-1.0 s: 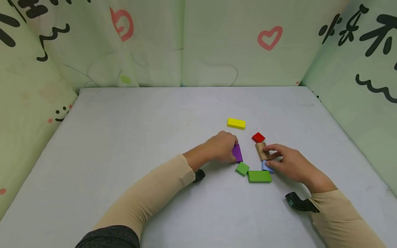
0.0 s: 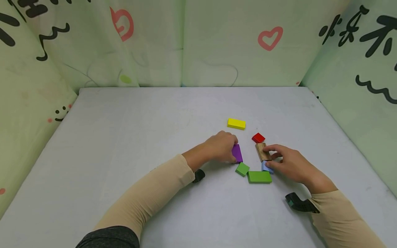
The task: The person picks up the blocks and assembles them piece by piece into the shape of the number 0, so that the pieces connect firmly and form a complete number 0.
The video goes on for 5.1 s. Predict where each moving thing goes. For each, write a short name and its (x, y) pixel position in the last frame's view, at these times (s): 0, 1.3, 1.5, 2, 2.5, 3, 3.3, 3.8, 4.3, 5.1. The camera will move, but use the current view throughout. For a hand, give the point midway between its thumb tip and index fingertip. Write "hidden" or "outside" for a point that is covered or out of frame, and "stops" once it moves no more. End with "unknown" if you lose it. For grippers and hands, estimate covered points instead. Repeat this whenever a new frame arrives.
small light blue block: hidden (225, 141) (225, 141) (226, 139) (225, 139) (226, 138) (227, 137) (229, 138) (230, 138) (233, 139)
left hand: (241, 152) (228, 138) (230, 137) (233, 137) (231, 136) (232, 135) (233, 135) (235, 135) stops

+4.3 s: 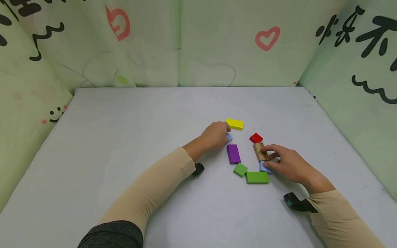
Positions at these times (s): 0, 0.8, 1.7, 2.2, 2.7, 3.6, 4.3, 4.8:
left hand: (233, 135) (235, 135) (237, 136) (237, 136) (238, 136) (238, 136) (239, 142) (239, 142)

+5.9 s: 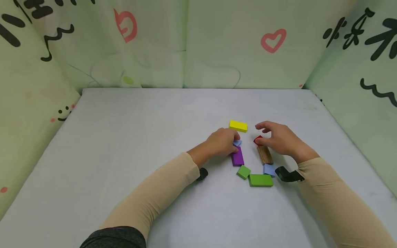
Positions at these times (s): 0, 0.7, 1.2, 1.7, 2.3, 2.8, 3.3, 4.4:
yellow rectangular block: (238, 126) (238, 126) (238, 126) (238, 125) (241, 127) (244, 130) (245, 134) (246, 136)
right hand: (259, 134) (246, 126) (244, 124) (243, 124) (246, 125) (248, 128) (249, 132) (250, 134)

